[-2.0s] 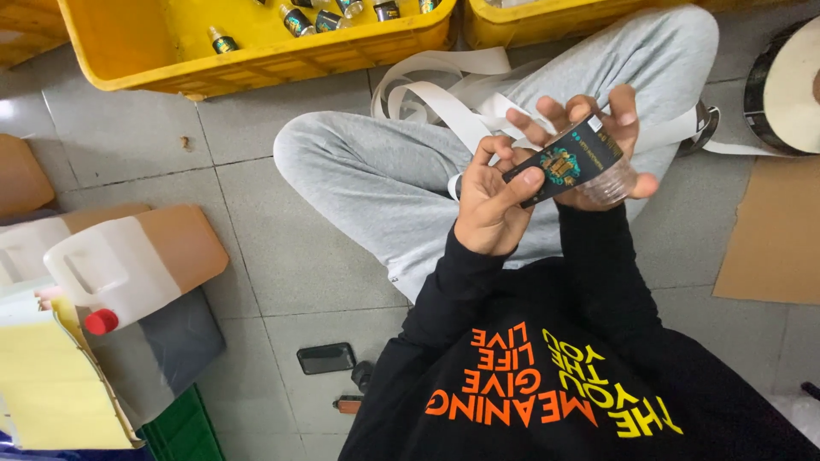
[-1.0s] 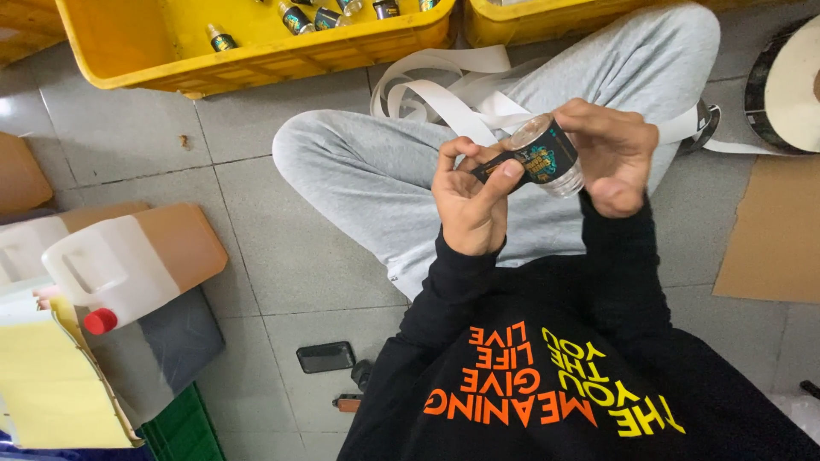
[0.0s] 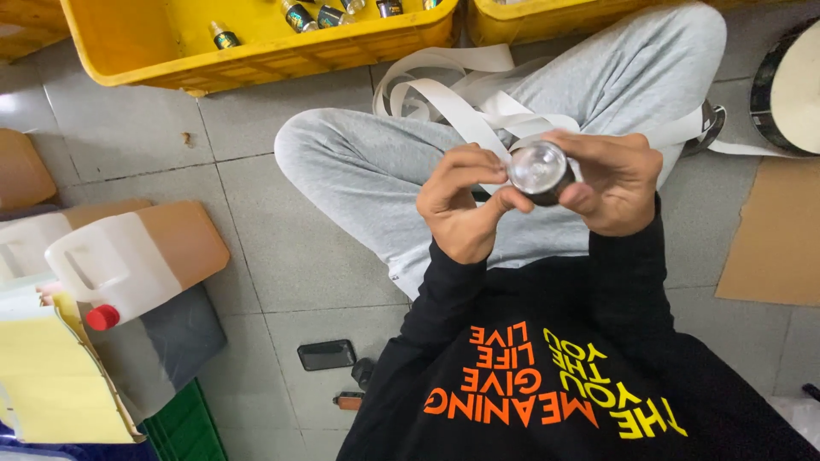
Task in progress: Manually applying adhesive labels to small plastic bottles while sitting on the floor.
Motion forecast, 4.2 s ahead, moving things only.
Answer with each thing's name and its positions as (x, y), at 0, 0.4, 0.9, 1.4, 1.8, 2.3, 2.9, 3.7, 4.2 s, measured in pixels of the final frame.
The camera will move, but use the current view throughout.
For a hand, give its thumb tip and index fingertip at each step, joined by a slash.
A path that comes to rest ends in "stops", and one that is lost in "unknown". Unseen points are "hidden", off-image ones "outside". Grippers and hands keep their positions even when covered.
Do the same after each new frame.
small clear plastic bottle: (539, 172) (539, 180) (551, 183) (529, 183) outside hidden hidden hidden hidden
black printed adhesive label: (546, 195) (539, 191) (531, 185) (421, 62) outside hidden hidden hidden hidden
black printed adhesive label: hidden hidden hidden hidden hidden hidden (651, 161) (622, 173) (592, 170)
long white label backing strip: (466, 118) (466, 118) (466, 118) (466, 118) (466, 118) (545, 144) (529, 156) (504, 167) (502, 154)
black printed adhesive label: hidden hidden hidden hidden hidden hidden hidden (744, 179) (697, 172)
left hand: (533, 199)/(505, 179) (534, 200)/(514, 170) (546, 199)/(534, 170) (533, 201)/(521, 146) (387, 15)/outside (562, 164)/(550, 121) (466, 152)/(466, 148) (378, 157)/(382, 152) (459, 181)/(446, 93)
right hand: (553, 193)/(541, 135) (546, 187)/(527, 141) (530, 182)/(529, 150) (549, 200)/(537, 156) (583, 141)/(601, 102) (587, 161)/(578, 142) (615, 184)/(647, 152) (703, 209)/(718, 141) (665, 191)/(670, 137)

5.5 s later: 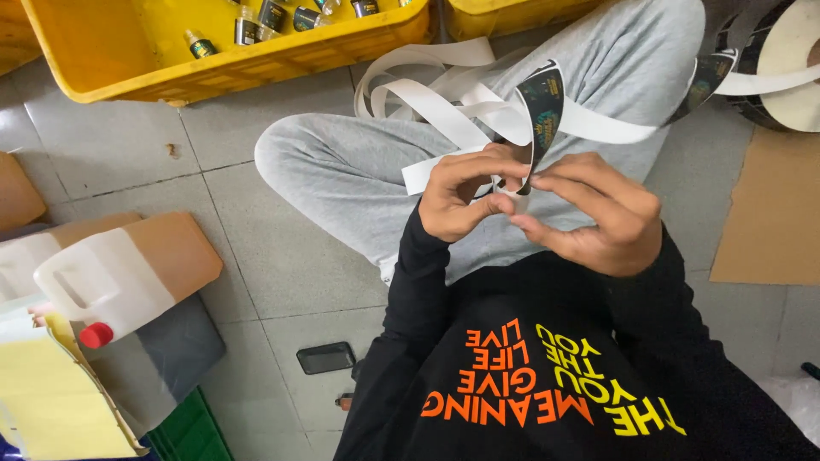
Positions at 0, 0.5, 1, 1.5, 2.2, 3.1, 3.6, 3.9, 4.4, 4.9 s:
black printed adhesive label: (542, 115) (525, 128) (535, 131) (531, 144) (537, 136) (608, 137) (592, 142) (572, 166) (514, 172) (471, 171)
long white label backing strip: (510, 192) (502, 147) (504, 142) (500, 139) (500, 135) (503, 165) (475, 142) (489, 133) stops
left hand: (516, 210)/(525, 175) (520, 203)/(526, 197) (525, 209)/(528, 200) (523, 213)/(518, 196) (517, 203)/(520, 207) (458, 178)/(455, 166) (459, 187)/(439, 150) (562, 231)/(515, 134) (534, 208)/(504, 143) (491, 189)/(478, 152)
right hand: (519, 212)/(536, 177) (527, 203)/(535, 190) (540, 212)/(542, 197) (538, 219)/(539, 199) (542, 222)/(542, 203) (689, 127)/(682, 110) (672, 92)/(651, 99) (607, 144)/(600, 147) (561, 134)/(553, 135) (565, 96)/(556, 84)

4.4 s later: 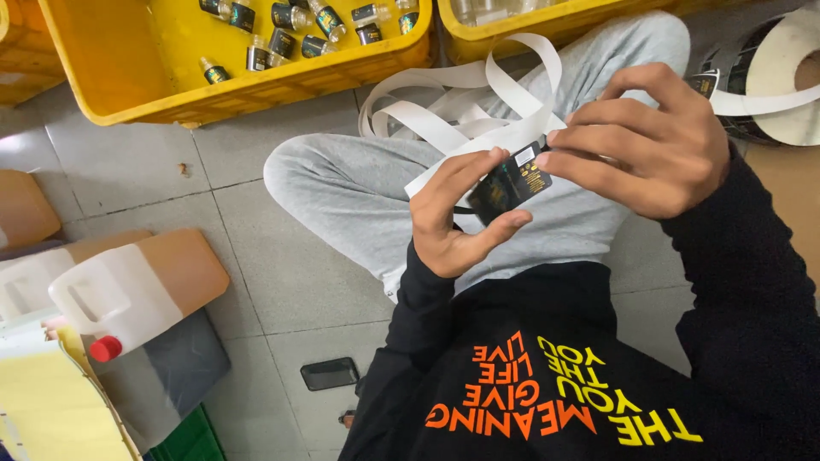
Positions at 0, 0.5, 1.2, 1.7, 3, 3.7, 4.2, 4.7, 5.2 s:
small clear plastic bottle: hidden hidden hidden hidden (506, 137) (536, 136) (550, 174) (532, 195) (539, 201)
black printed adhesive label: (510, 182) (470, 182) (430, 183) (420, 179) (463, 191) (464, 179) (469, 213) (484, 229) (470, 211)
left hand: (529, 216)/(500, 154) (489, 199)/(476, 164) (438, 208)/(426, 174) (428, 199)/(417, 162) (481, 223)/(464, 181) (493, 198)/(470, 181) (494, 243)/(471, 214) (503, 260)/(485, 230) (492, 240)/(476, 214)
right hand: (554, 146)/(546, 148) (558, 112)/(549, 101) outside unknown

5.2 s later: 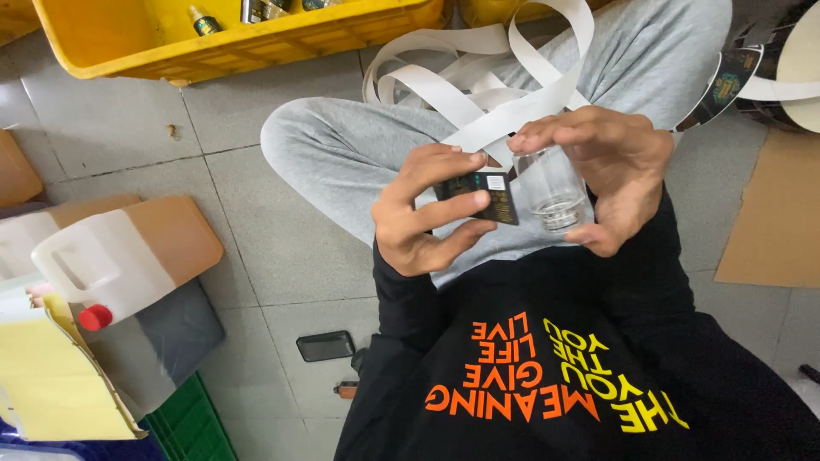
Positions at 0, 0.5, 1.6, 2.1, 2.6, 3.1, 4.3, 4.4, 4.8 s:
small clear plastic bottle: (552, 187) (549, 193) (546, 195) (547, 197) (558, 199) (559, 196) (564, 204) (575, 192) (580, 166)
black printed adhesive label: (478, 196) (500, 192) (503, 191) (504, 192) (528, 193) (518, 183) (537, 203) (543, 189) (541, 173)
left hand: (499, 227)/(485, 201) (512, 224)/(501, 200) (514, 223)/(507, 197) (515, 222)/(508, 195) (509, 240)/(492, 171) (562, 210)/(524, 130) (519, 196)/(497, 129) (504, 199)/(502, 124) (521, 197)/(515, 162)
right hand: (570, 232)/(563, 142) (567, 238)/(560, 151) (564, 241)/(561, 158) (564, 243)/(564, 157) (579, 244)/(587, 152) (579, 240)/(597, 142) (598, 239)/(587, 148) (613, 235)/(599, 138) (627, 202)/(590, 126)

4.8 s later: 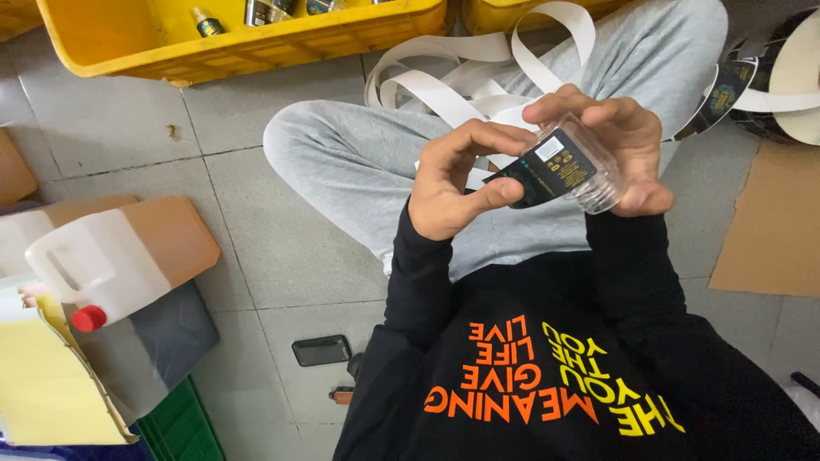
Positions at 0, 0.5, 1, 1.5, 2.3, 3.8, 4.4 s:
small clear plastic bottle: (578, 165) (591, 151) (568, 142) (544, 136) (544, 183) (531, 189) (519, 166)
black printed adhesive label: (541, 172) (547, 158) (540, 144) (544, 147) hidden (547, 180) hidden
left hand: (521, 194)/(515, 160) (520, 177)/(507, 168) (511, 165)/(498, 158) (505, 168)/(491, 160) (515, 213)/(503, 184) (535, 202)/(535, 151) (546, 196)/(526, 120)
right hand: (624, 201)/(589, 125) (631, 189)/(610, 126) (612, 174)/(589, 119) (567, 160)/(580, 102) (574, 199)/(563, 157) (568, 172)/(522, 122) (571, 124)/(540, 91)

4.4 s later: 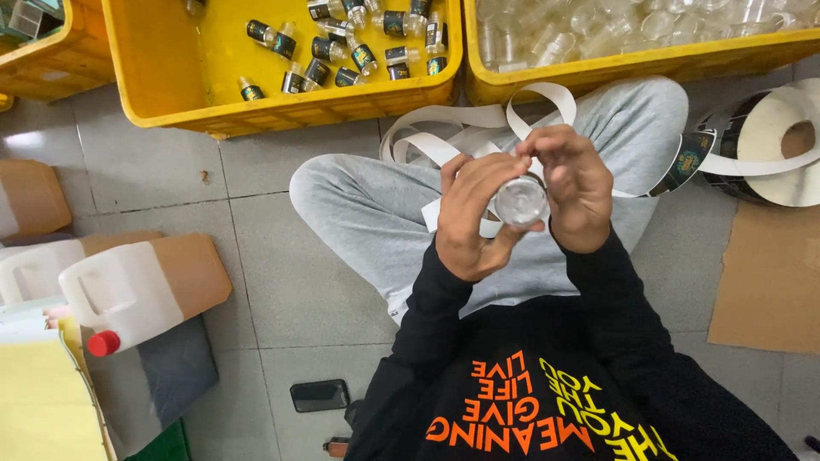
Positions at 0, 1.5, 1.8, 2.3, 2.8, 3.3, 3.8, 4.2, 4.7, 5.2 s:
long white label backing strip: (468, 143) (468, 143) (559, 197) (514, 192) (527, 197) (527, 180) (513, 226) (497, 208) (500, 207) (515, 210)
black printed adhesive label: (685, 161) (685, 161) (674, 169) (528, 179) (493, 212) (525, 200) (552, 195) (562, 172) (559, 178) (555, 177)
left hand: (543, 224)/(525, 163) (531, 167)/(523, 136) (571, 209)/(587, 164) (517, 185)/(510, 182) (492, 222)/(498, 214) (519, 211)/(524, 193) (518, 242)/(526, 198) (516, 228)/(515, 182) (520, 236)/(515, 186) (521, 243)/(526, 198)
right hand: (563, 171)/(537, 145) (576, 203)/(586, 160) (594, 197)/(582, 181) (587, 197)/(605, 169) (619, 170)/(649, 134) (517, 234)/(542, 203) (586, 168)/(584, 165) (552, 240)/(614, 176) (532, 226)/(542, 208) (552, 240)/(546, 226)

